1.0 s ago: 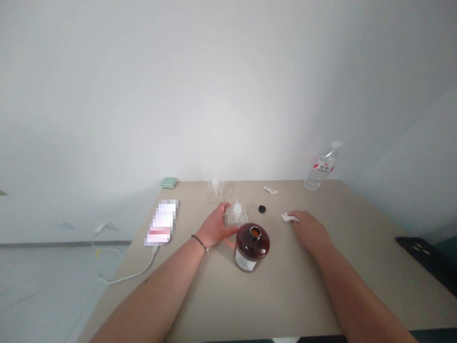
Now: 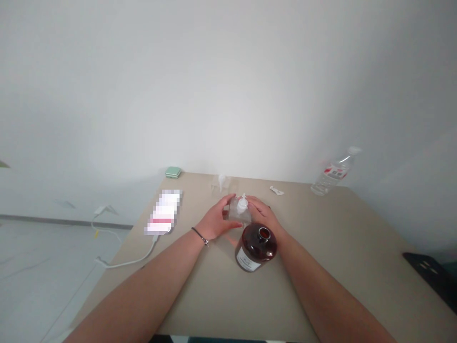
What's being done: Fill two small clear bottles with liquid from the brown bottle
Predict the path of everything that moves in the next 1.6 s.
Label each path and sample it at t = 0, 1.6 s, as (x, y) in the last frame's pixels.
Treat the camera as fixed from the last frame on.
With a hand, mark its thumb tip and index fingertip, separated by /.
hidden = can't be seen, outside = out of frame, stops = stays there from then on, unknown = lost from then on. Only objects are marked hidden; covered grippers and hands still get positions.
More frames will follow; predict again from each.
left hand: (243, 225)/(237, 196) (234, 203)/(233, 193)

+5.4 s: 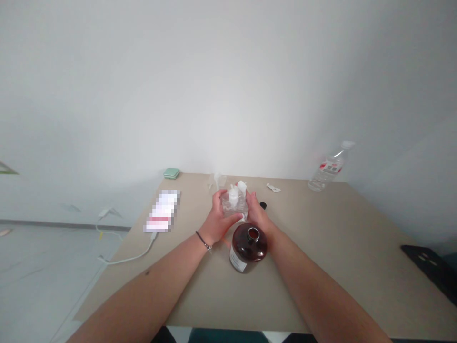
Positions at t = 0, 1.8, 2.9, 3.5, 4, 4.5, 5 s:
small clear pump bottle: (234, 202) (228, 197) (235, 207) (236, 188) (232, 186) stops
white paper tissue: (242, 187) (249, 195) hidden (316, 231) stops
left hand: (241, 213)/(225, 191) (235, 209)/(218, 191) (239, 218)/(228, 193) (228, 201)/(213, 186) (220, 198)/(208, 180) stops
right hand: (248, 189)/(231, 188) (267, 188)/(247, 187) (252, 199)/(245, 190) (235, 178)/(236, 178) (231, 179)/(230, 178) (231, 177)/(230, 176) (233, 176)/(230, 169)

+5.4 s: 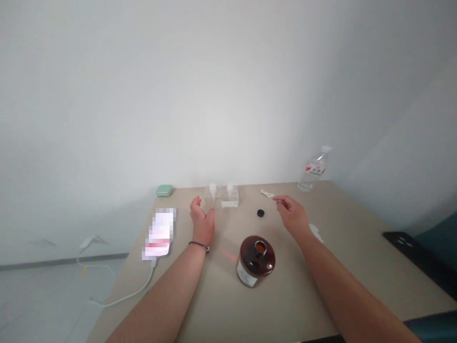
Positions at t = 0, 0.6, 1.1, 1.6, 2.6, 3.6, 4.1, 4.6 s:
brown bottle with white label: (255, 261) (253, 261) (256, 251) (254, 256) (258, 253) (256, 250) (255, 233) (254, 208)
white paper tissue: (316, 232) (294, 230) (271, 228) (254, 250) (268, 235) (312, 239) stops
left hand: (211, 210)/(199, 198) (259, 302)/(250, 233) (265, 286)/(256, 233) (266, 283)/(256, 235) (266, 287)/(258, 236) (264, 286)/(252, 229) (226, 228)/(235, 220) (240, 230)/(240, 244)
right hand: (276, 201)/(271, 199) (293, 215)/(290, 209) (275, 227)/(268, 230) (257, 249)/(263, 254) (270, 234)/(264, 239) (272, 267)/(272, 228) (250, 241)/(256, 215) (249, 210)/(261, 193)

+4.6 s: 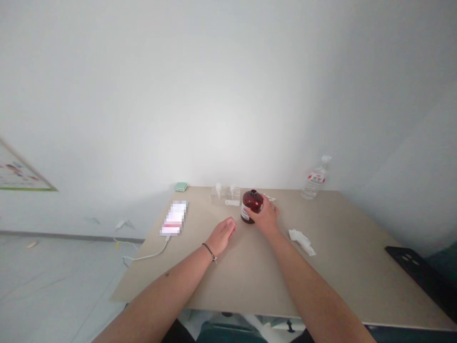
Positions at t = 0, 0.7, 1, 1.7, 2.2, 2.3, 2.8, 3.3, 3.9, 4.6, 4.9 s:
small clear pump bottle: (218, 194) (218, 194) (218, 194) (218, 194) (218, 194) (218, 194) (214, 194) (231, 219) (234, 220) stops
brown bottle with white label: (251, 207) (250, 193) stops
left hand: (233, 220)/(233, 233) (240, 243)/(225, 252) (231, 237)/(220, 252) (216, 208)/(212, 219) (226, 198)/(207, 180) (226, 198)/(205, 180) (223, 199)/(200, 183) (239, 228)/(220, 200) (239, 231)/(231, 207) (242, 233)/(238, 209) (243, 234)/(238, 210)
right hand: (246, 207)/(259, 195) (260, 195)/(268, 186) (264, 198)/(265, 193) (264, 197)/(262, 194) (267, 197)/(264, 196) (267, 197)/(264, 196) (268, 196)/(264, 197) (263, 203)/(262, 199) (228, 217)/(229, 214) (231, 217)/(231, 212) (234, 218)/(235, 217)

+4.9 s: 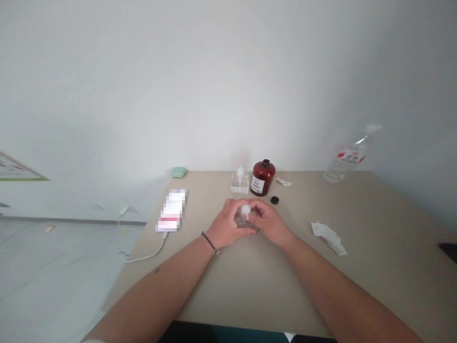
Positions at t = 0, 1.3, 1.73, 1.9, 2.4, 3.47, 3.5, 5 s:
right hand: (244, 214)/(245, 211) (248, 214)/(244, 196) (247, 214)/(244, 195) (251, 209)/(246, 195) (248, 212)/(246, 195) (243, 213)/(247, 203) (243, 212)/(247, 203) (243, 214)/(242, 205)

